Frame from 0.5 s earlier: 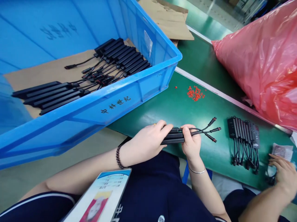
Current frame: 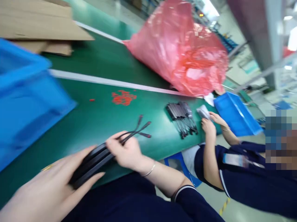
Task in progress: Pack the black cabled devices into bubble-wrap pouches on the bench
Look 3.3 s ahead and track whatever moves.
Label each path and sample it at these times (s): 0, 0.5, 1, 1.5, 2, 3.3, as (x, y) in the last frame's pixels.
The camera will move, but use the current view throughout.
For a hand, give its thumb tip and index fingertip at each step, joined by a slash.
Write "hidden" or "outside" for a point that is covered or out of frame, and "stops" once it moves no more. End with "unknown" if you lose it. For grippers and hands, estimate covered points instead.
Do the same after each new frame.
bunch of three black cabled devices: (93, 164) (100, 159) (89, 168) (77, 176) (79, 175) (78, 195)
right hand: (105, 140)/(107, 143) (130, 126)/(133, 129) (138, 126)/(137, 126) (135, 139)/(133, 130) (143, 126)/(142, 129) (109, 177)/(84, 183)

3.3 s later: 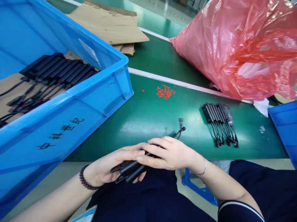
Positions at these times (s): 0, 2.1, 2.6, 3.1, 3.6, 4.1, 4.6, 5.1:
bunch of three black cabled devices: (135, 166) (204, 114) stops
bunch of five black cabled devices: hidden outside outside (51, 140) (158, 124) (144, 118) (131, 114) (126, 101)
right hand: (152, 160)/(137, 158) (161, 131)/(160, 118) (157, 136)/(159, 125) (165, 135)/(166, 122) (170, 128)/(177, 117) (162, 123)/(167, 123) (158, 128)/(161, 127) (164, 146)/(153, 137)

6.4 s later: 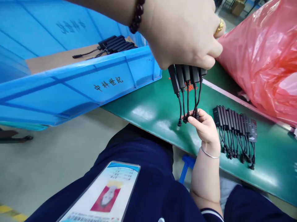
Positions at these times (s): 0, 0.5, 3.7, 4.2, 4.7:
bunch of five black cabled devices: (187, 67) (211, 106) hidden hidden (216, 100)
bunch of about seven black cabled devices: hidden hidden (80, 83) (77, 79) outside
left hand: (178, 61)/(197, 61) (195, 103)/(207, 111) (80, 99)/(95, 73) (70, 89)/(90, 67) unknown
right hand: (190, 118)/(190, 115) (201, 144)/(199, 144) unknown

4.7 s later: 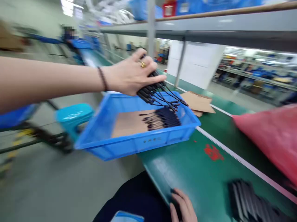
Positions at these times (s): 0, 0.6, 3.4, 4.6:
bunch of about seven black cabled devices: (148, 85) (236, 166) (227, 145) (232, 147)
left hand: (143, 86)/(164, 78) (227, 163)/(284, 202) (227, 140)/(263, 163) (215, 141)/(270, 174)
right hand: (174, 205)/(172, 196) (260, 200)/(253, 196) (211, 189)/(211, 177) (219, 208)/(224, 192)

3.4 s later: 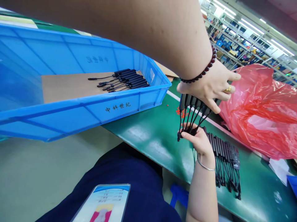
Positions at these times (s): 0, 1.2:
left hand: (198, 91)/(220, 106) (188, 95)/(222, 112)
right hand: (184, 133)/(183, 126) (188, 143)/(191, 134)

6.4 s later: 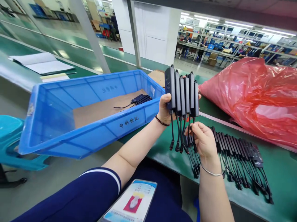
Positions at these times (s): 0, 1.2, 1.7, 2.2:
bunch of about six black cabled devices: (182, 94) (159, 98) (161, 100) (161, 96)
right hand: (193, 123)/(191, 127) (161, 119)/(161, 121) (157, 116)/(158, 117) (159, 131)/(158, 127)

